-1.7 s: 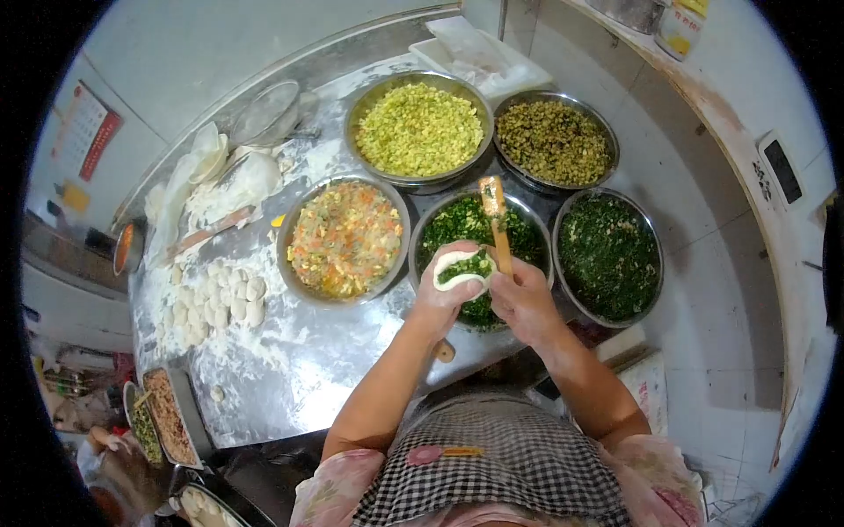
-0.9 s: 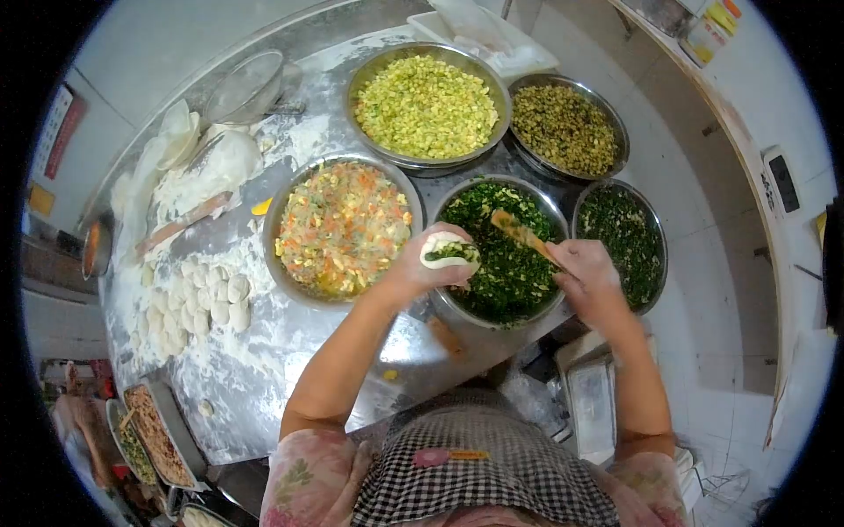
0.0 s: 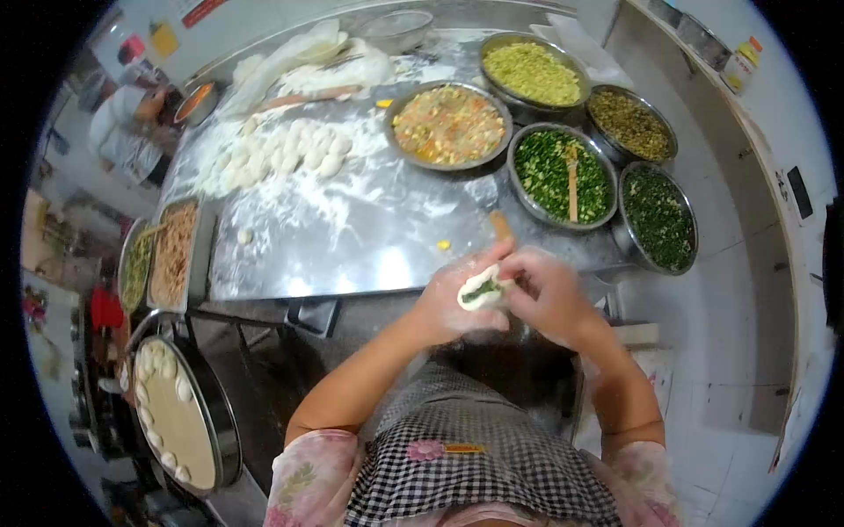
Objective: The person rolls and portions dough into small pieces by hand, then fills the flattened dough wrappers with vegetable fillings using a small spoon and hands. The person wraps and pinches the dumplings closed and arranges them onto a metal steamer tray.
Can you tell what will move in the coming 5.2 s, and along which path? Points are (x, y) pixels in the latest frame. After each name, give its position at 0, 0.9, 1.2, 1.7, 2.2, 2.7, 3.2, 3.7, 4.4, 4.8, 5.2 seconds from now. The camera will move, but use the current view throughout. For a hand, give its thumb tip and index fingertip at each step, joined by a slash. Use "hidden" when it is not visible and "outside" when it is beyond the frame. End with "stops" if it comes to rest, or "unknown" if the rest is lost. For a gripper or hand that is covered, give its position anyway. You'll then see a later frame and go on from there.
dough wrapper / dumpling: (480, 289) (229, 375) (227, 394) (194, 420) stops
dough wrapper / dumpling: (330, 165) (330, 165) (330, 165) (330, 165) (330, 165) (330, 165) (330, 165) (328, 161) (337, 215) (334, 211) (337, 220)
left hand: (507, 321)/(498, 236) (241, 379)/(237, 366) (223, 396)/(224, 390) (195, 419)/(183, 406) (201, 429)/(194, 418) (195, 429)/(188, 416) (250, 323)/(246, 304) (332, 172)/(337, 160) (370, 214)/(351, 187) (354, 209)/(340, 189) (333, 219)/(325, 219)
right hand: (506, 289)/(501, 265) (233, 394)/(217, 387) (192, 398)/(180, 396) (202, 408)/(206, 407) (191, 420)/(189, 416) (190, 420)/(192, 417) (599, 89)/(609, 51) (583, 189)/(582, 175) (483, 213)/(476, 203) (445, 229)/(440, 220) (389, 236)/(389, 231)

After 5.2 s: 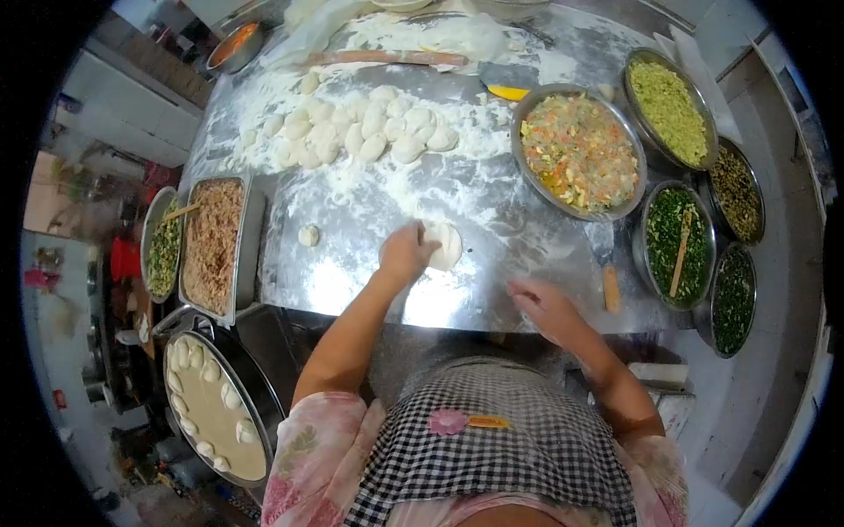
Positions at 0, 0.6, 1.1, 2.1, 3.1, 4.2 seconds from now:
wooden filling spatula: (681, 254) (681, 254) (690, 246) (699, 274) (676, 268) (694, 260)
dough wrapper / dumpling: (440, 245) (541, 265) (650, 245) (693, 251) (692, 246) (728, 242)
left hand: (435, 242)/(423, 239) (542, 278)/(546, 268) (631, 249)/(632, 240) (667, 257)/(665, 230) (660, 254)/(664, 224) (699, 251)/(694, 225)
right hand: (517, 299)/(512, 284) (640, 239)/(645, 238) (687, 268)/(688, 265) (708, 295)/(700, 284) (688, 283)/(678, 265) (711, 292)/(704, 277)

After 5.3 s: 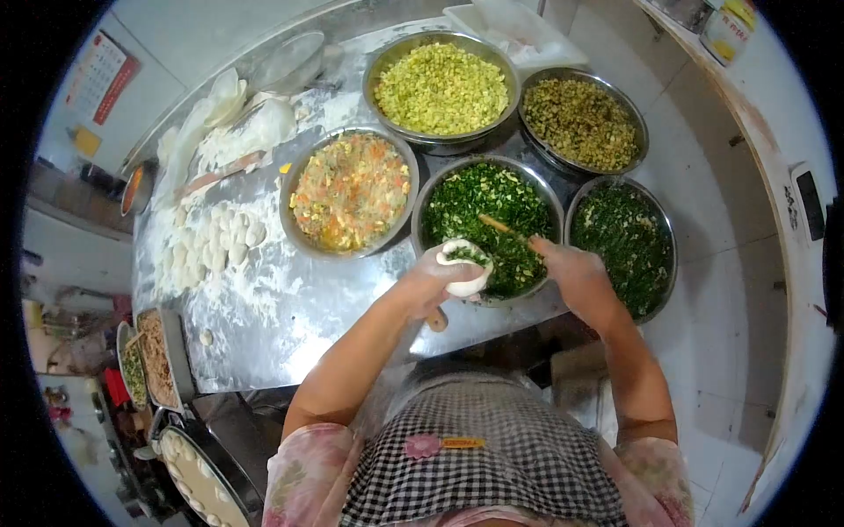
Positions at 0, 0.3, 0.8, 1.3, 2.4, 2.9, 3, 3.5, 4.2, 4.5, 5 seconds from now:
dough wrapper / dumpling: (463, 267) (464, 265) (402, 279) (194, 405) (188, 441) (205, 436) (211, 439) (234, 500) (235, 508) (236, 511) (219, 502)
left hand: (479, 269)/(480, 248) (478, 263)/(477, 249) (418, 300)/(405, 256) (183, 415)/(180, 387) (193, 443)/(184, 418) (209, 431)/(202, 419) (211, 434)/(207, 424) (218, 498)/(228, 496) (234, 512)/(232, 509) (230, 513)/(225, 515) (229, 274)/(216, 269)
right hand: (550, 262)/(536, 241) (547, 259)/(531, 238) (425, 302)/(426, 269) (194, 411)/(187, 400) (182, 445)/(176, 439) (204, 441)/(195, 445) (208, 443)/(202, 446) (228, 444)/(232, 446) (247, 474)/(250, 473) (256, 458)/(260, 456) (310, 379)/(313, 379)

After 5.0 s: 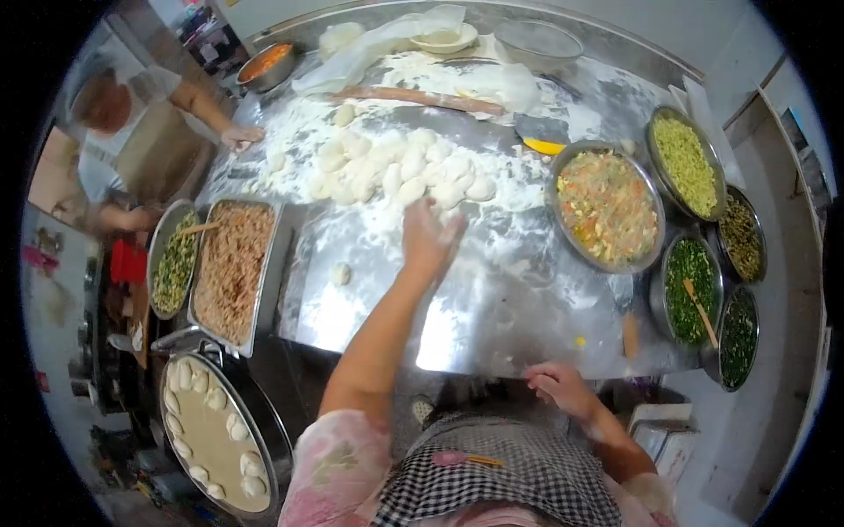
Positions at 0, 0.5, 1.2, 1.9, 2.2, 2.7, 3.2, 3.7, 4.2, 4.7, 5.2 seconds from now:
wooden filling spatula: (700, 312) (700, 312) (705, 311) (704, 313) (704, 313) (713, 300) (700, 315) (718, 285) (703, 320) (702, 300) (687, 317)
dough wrapper / dumpling: (447, 195) (418, 286) (423, 291) (469, 318) (536, 336) (653, 307) (662, 297) (667, 281) (672, 292) (673, 285) (667, 295)
left hand: (457, 217)/(432, 201) (429, 311)/(422, 286) (458, 291)/(443, 253) (454, 297)/(457, 293) (558, 352)/(560, 325) (681, 325)/(675, 302) (685, 306)/(677, 283) (683, 292)/(678, 277) (682, 304)/(678, 282) (682, 295)/(684, 273) (673, 308)/(675, 285)
right hand: (536, 377)/(526, 376) (554, 322)/(544, 323) (713, 297)/(707, 301) (486, 309)/(480, 313) (627, 313)/(624, 301) (722, 317)/(721, 315) (714, 332)/(711, 330) (728, 305)/(723, 303) (716, 333)/(709, 332) (714, 314)/(706, 309) (698, 333)/(693, 319)

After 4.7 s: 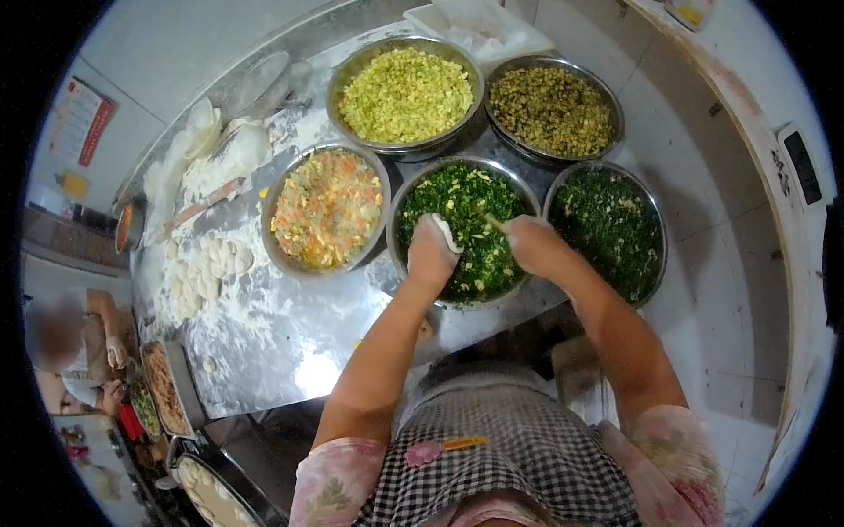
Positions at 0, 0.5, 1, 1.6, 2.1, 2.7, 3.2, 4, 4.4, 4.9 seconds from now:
wooden filling spatula: (501, 227) (483, 260) (469, 255) (497, 232) (461, 205) (488, 226) (498, 241) stops
dough wrapper / dumpling: (443, 235) (451, 246) (440, 237) (421, 234) (453, 260) (431, 254) (393, 306) (246, 454) (298, 492) outside
left hand: (454, 242)/(437, 219) (460, 259)/(443, 235) (450, 247)/(430, 220) (450, 240)/(423, 213) (479, 283)/(468, 224) (453, 255)/(444, 235) (420, 313)/(393, 260) (248, 445)/(249, 437) (268, 499)/(276, 495) outside
right hand: (516, 239)/(508, 236) (494, 278)/(480, 263) (485, 272)/(477, 262) (514, 252)/(508, 244) (476, 252)/(469, 229) (525, 245)/(510, 225) (416, 297)/(402, 284) (234, 459)/(229, 455) (276, 440)/(279, 439) (287, 464)/(291, 465)

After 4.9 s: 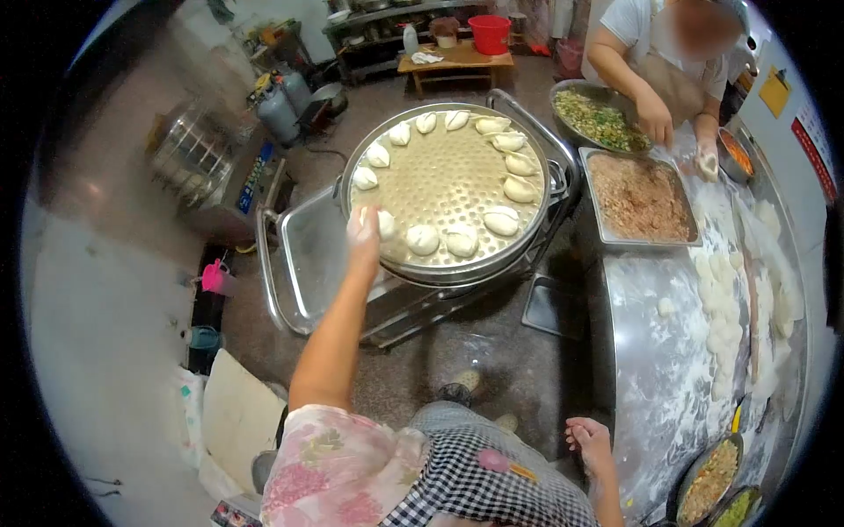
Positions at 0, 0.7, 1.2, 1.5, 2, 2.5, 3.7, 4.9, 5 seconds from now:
dough wrapper / dumpling: (381, 225) (384, 232) (370, 181) (370, 181) (370, 181) (370, 181) (370, 181) hidden hidden
white dough piece: hidden hidden (734, 350) (735, 356) (691, 399) (690, 389) (691, 378) (703, 499) (679, 513)
left hand: (375, 208)/(380, 208) (382, 218)/(381, 217) (632, 270)/(643, 253) (716, 360)/(726, 347) (660, 398)/(668, 379) (686, 367)/(687, 359) (717, 350)/(728, 319) (684, 480)/(679, 480) (662, 500)/(666, 501)
right hand: (575, 427)/(568, 424) (527, 393)/(524, 388) (594, 459)/(589, 451) (607, 514)/(603, 508) (640, 498)/(636, 491) (647, 492)/(643, 487) (673, 382)/(673, 374) (690, 496)/(686, 495) (669, 520)/(671, 522)

